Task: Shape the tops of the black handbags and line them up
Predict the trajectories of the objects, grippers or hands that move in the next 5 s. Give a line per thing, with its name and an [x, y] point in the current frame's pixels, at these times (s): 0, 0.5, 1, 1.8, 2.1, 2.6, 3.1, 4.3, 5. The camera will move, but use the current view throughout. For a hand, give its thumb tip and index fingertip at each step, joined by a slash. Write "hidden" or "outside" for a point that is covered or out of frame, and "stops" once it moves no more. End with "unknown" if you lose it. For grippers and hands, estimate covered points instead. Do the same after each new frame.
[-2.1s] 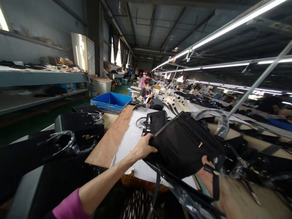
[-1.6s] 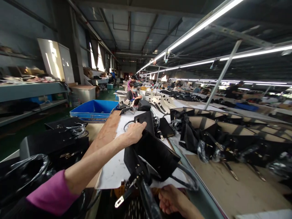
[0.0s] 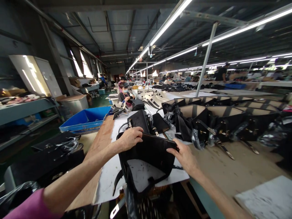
black handbag with plastic-wrapped handles: [147, 159] [144, 159] [144, 157] [143, 160] [140, 161] [139, 159] [144, 158] [149, 156] [148, 154]
left hand: [141, 139]/[139, 142] [139, 138]/[138, 140] [137, 135]/[139, 137] [134, 140]/[134, 130] [130, 142]/[132, 136] [129, 138]/[134, 136] [127, 140]/[132, 132] [139, 136]/[141, 138] [135, 132]/[137, 131]
right hand: [168, 148]/[171, 148] [164, 145]/[163, 136] [162, 140]/[162, 140] [148, 135]/[151, 137] [151, 137]/[156, 140] [147, 136]/[150, 136] [156, 138]/[160, 139] [161, 135]/[165, 137] [158, 133]/[163, 136]

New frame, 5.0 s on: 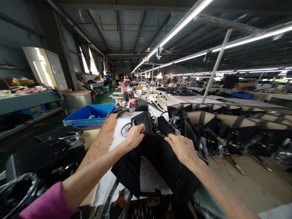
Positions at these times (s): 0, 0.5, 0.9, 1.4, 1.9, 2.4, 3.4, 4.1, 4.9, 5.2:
black handbag with plastic-wrapped handles: [154, 159] [152, 159] [152, 159] [152, 158] [150, 158] [149, 159] [155, 160] [161, 171] [166, 169] [167, 170]
left hand: [141, 135]/[144, 134] [147, 136]/[151, 133] [148, 135]/[150, 134] [143, 136]/[147, 132] [141, 136]/[144, 136] [143, 134]/[144, 137] [145, 134]/[147, 137] [158, 145]/[160, 136] [139, 154]/[142, 150] [140, 149]/[141, 153]
right hand: [166, 138]/[171, 142] [160, 135]/[163, 137] [158, 134]/[161, 137] [154, 135]/[157, 137] [154, 134]/[157, 137] [148, 134]/[152, 137] [190, 156]/[195, 165] [168, 146]/[166, 142] [169, 146]/[163, 144] [168, 144]/[164, 145]

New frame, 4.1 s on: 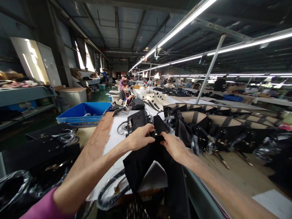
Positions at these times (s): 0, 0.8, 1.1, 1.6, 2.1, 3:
black handbag with plastic-wrapped handles: [156, 165] [160, 163] [161, 164] [160, 164] [161, 164] [150, 155]
left hand: [153, 142]/[156, 133] [136, 150]/[138, 146] [136, 145]/[137, 149] [143, 142]/[145, 143] [159, 138]/[160, 140] [128, 140]/[130, 142]
right hand: [163, 143]/[161, 139] [164, 143]/[158, 141] [163, 141]/[159, 141] [162, 140]/[164, 146] [163, 138]/[160, 141] [150, 131]/[152, 136]

